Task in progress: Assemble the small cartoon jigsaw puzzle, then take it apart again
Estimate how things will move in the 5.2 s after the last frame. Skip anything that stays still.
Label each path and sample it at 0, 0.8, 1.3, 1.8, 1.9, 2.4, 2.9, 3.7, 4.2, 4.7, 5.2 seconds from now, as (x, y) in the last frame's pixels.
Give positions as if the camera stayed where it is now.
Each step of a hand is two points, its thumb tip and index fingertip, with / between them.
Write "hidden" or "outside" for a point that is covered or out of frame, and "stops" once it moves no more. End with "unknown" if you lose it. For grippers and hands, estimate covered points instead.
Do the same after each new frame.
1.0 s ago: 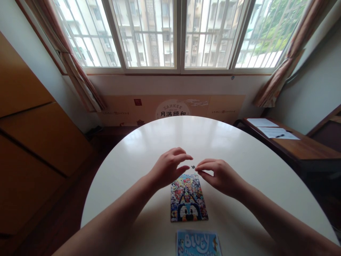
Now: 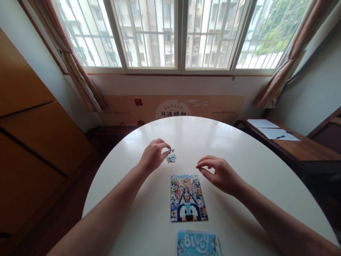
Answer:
Bluey jigsaw puzzle: (188, 197) (188, 197) (188, 197) (189, 198) (189, 199) (193, 196) (196, 198) stops
left hand: (168, 151)/(170, 150) (173, 158)/(176, 159) (172, 180)/(172, 180) (172, 180)/(176, 179) (172, 180)/(176, 180) (178, 177)/(180, 175) stops
right hand: (201, 169)/(196, 170) (202, 174)/(194, 176) (202, 178)/(194, 179) (194, 193)/(187, 194) (195, 195)/(187, 194) (198, 192)/(194, 194) (199, 191)/(194, 193) (198, 192)/(193, 192) (197, 192)/(193, 193) (197, 192)/(193, 193) (197, 190)/(186, 185)

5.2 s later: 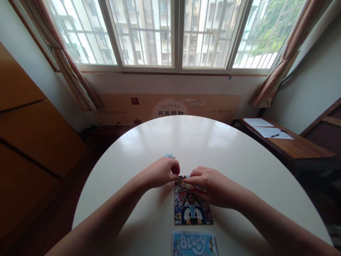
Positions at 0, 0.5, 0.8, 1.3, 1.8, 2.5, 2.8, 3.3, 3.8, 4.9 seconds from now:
small jigsaw piece: (178, 178) (179, 177) (179, 177) (180, 176) (180, 176) (181, 176) (180, 175) (180, 175) (166, 157) hidden
left hand: (176, 179)/(177, 178) (175, 179)/(177, 178) (176, 178)/(177, 177) (176, 176)/(180, 176) (176, 173)/(180, 175) (176, 173)/(182, 175) (177, 173)/(182, 177) (177, 174)/(181, 176) (166, 157)/(169, 158) (181, 175)/(183, 175)

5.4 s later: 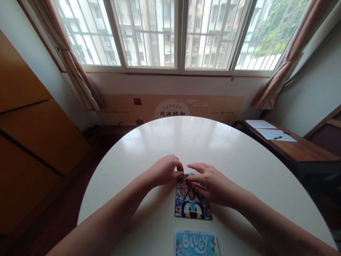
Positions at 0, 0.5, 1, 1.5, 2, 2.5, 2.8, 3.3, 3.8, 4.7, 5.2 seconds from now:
small jigsaw piece: (184, 175) (184, 173) (185, 174) (186, 174) (187, 174) (187, 174) (179, 162) (165, 154) (162, 155) hidden hidden
left hand: (182, 174)/(183, 176) (182, 171)/(183, 173) (183, 173)/(182, 176) (184, 175)/(185, 176) (184, 175)/(185, 177) (185, 175)/(187, 175) (178, 162)/(179, 163) (164, 154)/(165, 155) (159, 156)/(159, 155) (176, 161)/(175, 163) (189, 179)/(189, 176)
right hand: (194, 186)/(185, 183) (194, 187)/(185, 183) (193, 187)/(185, 184) (193, 188)/(186, 184) (194, 187)/(185, 184) (195, 189)/(186, 186) (195, 188)/(184, 184) (194, 188)/(185, 185) (193, 187)/(184, 185) (199, 181)/(191, 175) (200, 180)/(196, 175)

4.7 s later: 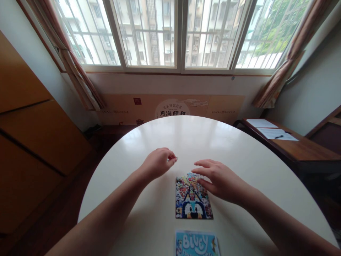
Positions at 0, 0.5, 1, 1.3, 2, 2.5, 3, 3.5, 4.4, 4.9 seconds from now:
small jigsaw piece: (190, 175) (191, 175) (190, 173) (190, 174) (162, 156) hidden hidden hidden hidden hidden
small jigsaw piece: hidden hidden hidden hidden (193, 175) (193, 175) (194, 175) (195, 176) (163, 155) hidden
left hand: (176, 160)/(175, 163) (189, 179)/(189, 176) (187, 178)/(189, 172) (187, 175)/(189, 174) (161, 157)/(162, 155) (169, 155)/(171, 155) (192, 177)/(194, 175) (190, 175)/(194, 176) (162, 152)/(161, 154) (192, 180)/(196, 176)
right hand: (199, 181)/(191, 174) (200, 180)/(196, 175) (199, 178)/(197, 176) (200, 178)/(196, 177) (198, 178)/(195, 176) (198, 177)/(196, 177) (198, 177)/(196, 176) (200, 177)/(195, 173) (204, 178)/(202, 176) (206, 175)/(200, 174)

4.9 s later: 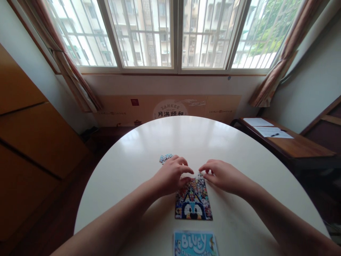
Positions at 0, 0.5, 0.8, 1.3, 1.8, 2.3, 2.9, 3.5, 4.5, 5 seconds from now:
small jigsaw piece: (200, 176) (201, 176) (201, 175) (201, 175) (201, 165) (195, 166) (182, 153) (170, 160) hidden hidden
left hand: (190, 180)/(195, 176) (197, 188)/(203, 182) (196, 188)/(203, 182) (197, 188)/(203, 183) (193, 176)/(196, 174) (191, 169)/(191, 169) (178, 155)/(178, 156) (168, 160)/(167, 163) (177, 182)/(177, 182) (176, 181)/(177, 182)
right hand: (204, 175)/(199, 174) (206, 175)/(198, 176) (207, 173)/(199, 176) (203, 173)/(202, 175) (201, 163)/(202, 166) (195, 165)/(196, 168) (198, 161)/(197, 158) (200, 167)/(197, 169) (193, 190)/(186, 187) (193, 190)/(185, 187)

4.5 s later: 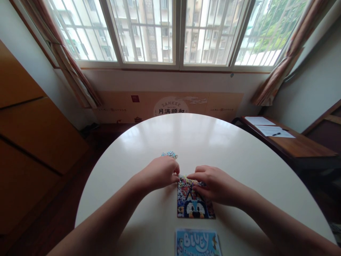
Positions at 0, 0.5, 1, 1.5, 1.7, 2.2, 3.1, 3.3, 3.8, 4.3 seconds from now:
small jigsaw piece: (180, 178) (180, 177) (182, 176) (182, 175) (176, 165) (166, 159) hidden hidden hidden hidden
small jigsaw piece: hidden hidden hidden hidden (186, 178) (186, 178) (186, 178) (187, 179) (186, 176) (171, 153)
left hand: (179, 179)/(178, 180) (178, 178)/(179, 180) (178, 178)/(179, 179) (176, 176)/(177, 178) (171, 166)/(173, 167) (165, 157)/(166, 158) (184, 179)/(183, 179) (185, 181)/(183, 182) (183, 178)/(187, 177) (172, 154)/(172, 152)

